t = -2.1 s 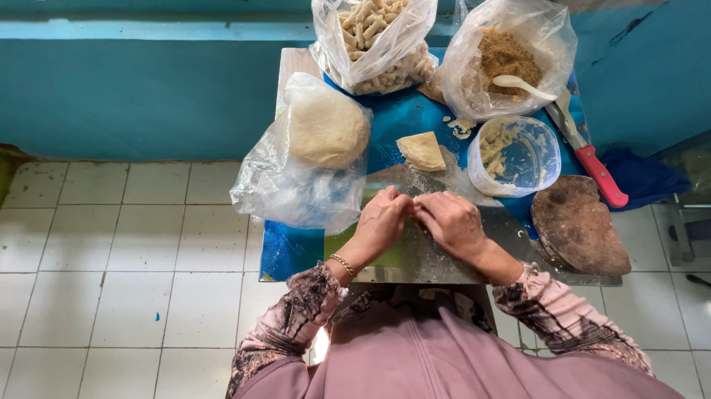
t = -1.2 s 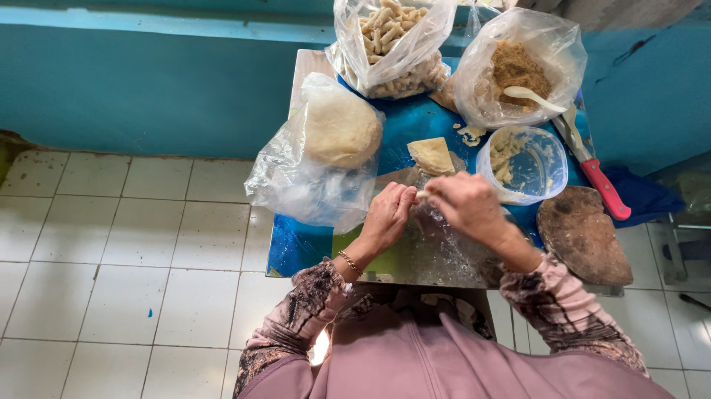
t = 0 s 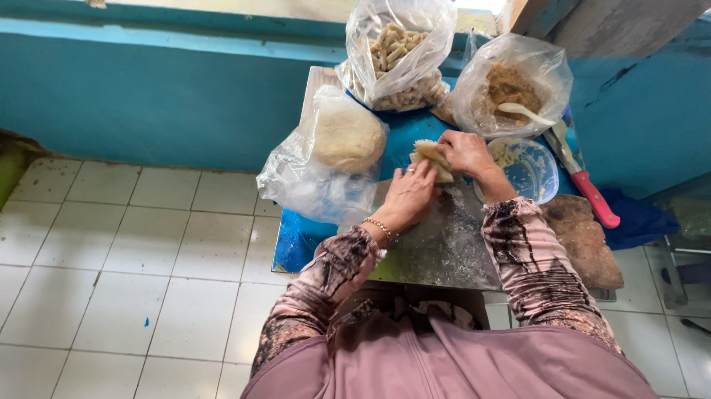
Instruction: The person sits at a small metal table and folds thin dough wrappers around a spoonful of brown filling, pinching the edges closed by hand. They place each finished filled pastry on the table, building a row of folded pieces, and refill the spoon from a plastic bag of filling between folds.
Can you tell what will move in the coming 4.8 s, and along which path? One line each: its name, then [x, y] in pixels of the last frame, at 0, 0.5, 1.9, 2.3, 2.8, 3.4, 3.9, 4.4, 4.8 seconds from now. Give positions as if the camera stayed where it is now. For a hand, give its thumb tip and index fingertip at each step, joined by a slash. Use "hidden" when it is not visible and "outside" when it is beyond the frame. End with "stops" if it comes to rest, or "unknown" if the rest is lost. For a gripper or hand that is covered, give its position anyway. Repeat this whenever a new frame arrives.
small bunch of dough wrappers: [428, 153] [427, 168] [426, 176] [430, 171] [432, 178] [418, 176] stops
left hand: [437, 194]/[437, 171] [418, 162]/[429, 164] [421, 173]/[427, 164] [407, 166]/[415, 161] [424, 171]/[426, 167] [428, 177]/[422, 162] [426, 175]/[422, 158] [429, 178]/[422, 156] [429, 181]/[425, 159]
right hand: [439, 145]/[441, 142] [430, 183]/[434, 173] [433, 180]/[431, 176] [453, 161]/[452, 158] [444, 168]/[441, 167] [438, 177]/[433, 166] [436, 181]/[436, 173] [433, 180]/[433, 177] [440, 175]/[438, 175]

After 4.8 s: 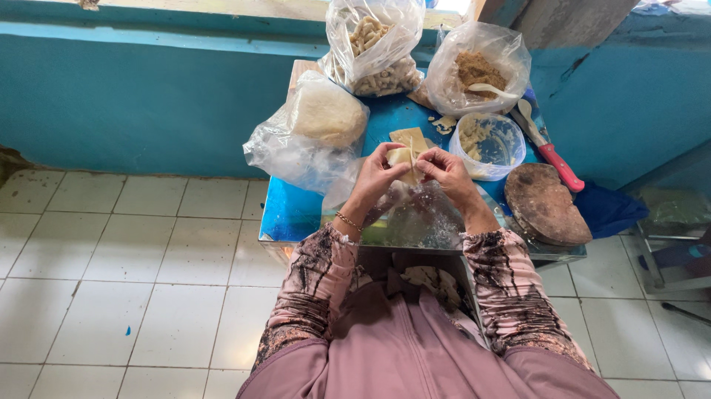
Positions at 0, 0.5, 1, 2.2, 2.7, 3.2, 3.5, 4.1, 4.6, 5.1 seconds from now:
small bunch of dough wrappers: [401, 162] [403, 163] [401, 163] [381, 149] [372, 142] [373, 143] stops
thin pale dough wrapper: hidden hidden hidden [419, 152] [424, 146] [411, 166] [411, 166] [411, 166] [411, 166] [408, 160]
left hand: [409, 167]/[405, 147] [412, 174]/[407, 151] [409, 169]/[404, 152] [382, 151]/[374, 137] [373, 144]/[362, 132] [375, 145]/[365, 134] [376, 146]/[366, 134] [377, 145]/[368, 134] [376, 147]/[367, 135] [381, 148]/[372, 137]
right hand: [420, 162]/[418, 163] [419, 164]/[418, 166] [418, 168]/[415, 166] [426, 145]/[425, 144] [429, 134]/[427, 133] [422, 137]/[418, 128] [413, 137]/[407, 127] [408, 134]/[411, 124] [405, 100]/[396, 84] [410, 153]/[414, 148]

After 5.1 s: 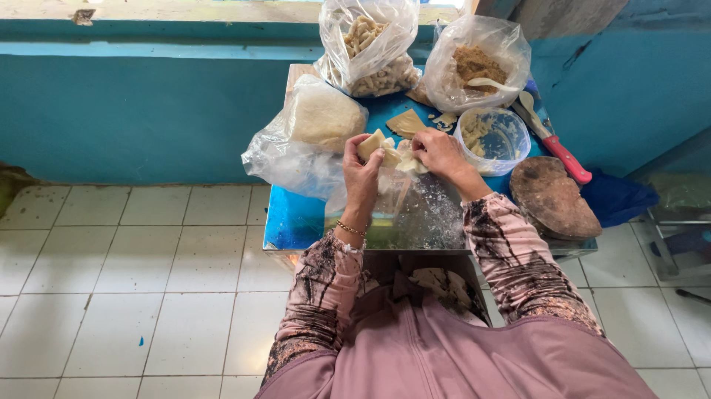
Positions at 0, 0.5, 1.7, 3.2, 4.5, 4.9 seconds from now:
small bunch of dough wrappers: [377, 147] [383, 150] [393, 183] [377, 168] [387, 173] [386, 173]
thin pale dough wrapper: hidden hidden hidden [440, 182] [415, 171] [414, 170]
left hand: [381, 149]/[372, 138] [392, 155]/[383, 141] [387, 178]/[393, 172] [365, 158]/[366, 151] [381, 165]/[384, 158] [382, 166]/[384, 159]
right hand: [411, 152]/[415, 148] [436, 160]/[429, 162] [419, 166]/[412, 160] [441, 176]/[441, 171] [432, 170]/[439, 171] [428, 168]/[434, 167]

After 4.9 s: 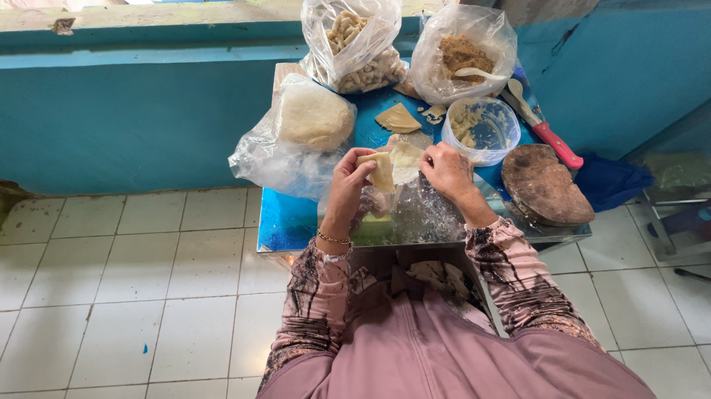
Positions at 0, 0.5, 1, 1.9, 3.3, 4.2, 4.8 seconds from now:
small bunch of dough wrappers: [378, 170] [377, 170] [377, 170] [388, 173] [375, 166] [390, 172] [394, 178]
left hand: [373, 163]/[375, 156] [372, 163]/[374, 156] [371, 162]/[373, 154] [381, 176]/[387, 160] [370, 164]/[371, 154] [387, 175]/[393, 159] [398, 179]/[399, 162]
right hand: [421, 162]/[426, 161] [399, 159]/[402, 157] [417, 166]/[415, 160] [395, 177]/[397, 167] [441, 161]/[440, 156] [396, 185]/[400, 172] [407, 177]/[403, 174]

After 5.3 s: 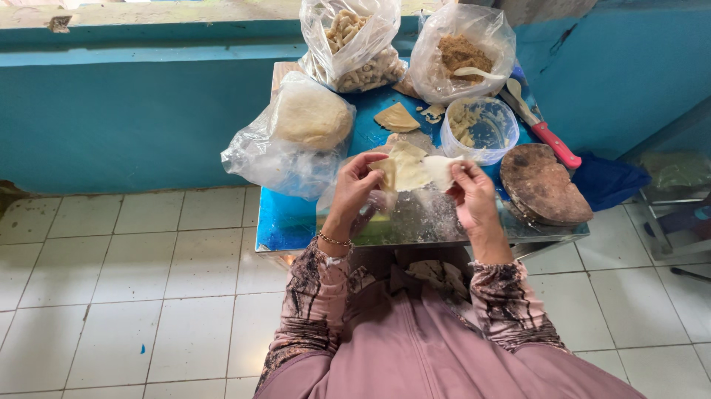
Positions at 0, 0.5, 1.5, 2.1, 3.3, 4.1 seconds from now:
small bunch of dough wrappers: [383, 171] [379, 170] [396, 181] [384, 174] [392, 176] [394, 178]
thin pale dough wrapper: [438, 170] [413, 184] hidden hidden [415, 182] [415, 182]
right hand: [456, 166]/[456, 166] [412, 198]/[410, 191] [408, 183]/[409, 178] [443, 190]/[443, 185] [418, 216]/[416, 200] [441, 184]/[438, 179]

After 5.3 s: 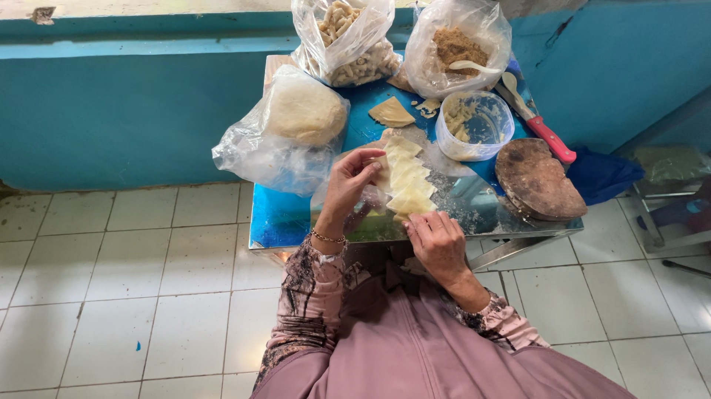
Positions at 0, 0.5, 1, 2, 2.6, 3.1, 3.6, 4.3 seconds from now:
thin pale dough wrapper: hidden [426, 210] [425, 226] [415, 231] stops
left hand: [379, 165]/[384, 154] [409, 203]/[420, 188] [406, 229]/[403, 223] [402, 242]/[407, 237] [439, 171]/[433, 142] [458, 187]/[448, 116] [454, 183]/[447, 114] [461, 175]/[449, 119]
right hand: [408, 225]/[413, 217] [447, 197]/[422, 194] [430, 212]/[431, 206] [487, 177]/[483, 141] [460, 145]/[454, 136] [482, 159]/[469, 163] [485, 140]/[472, 139] [480, 169]/[482, 162]

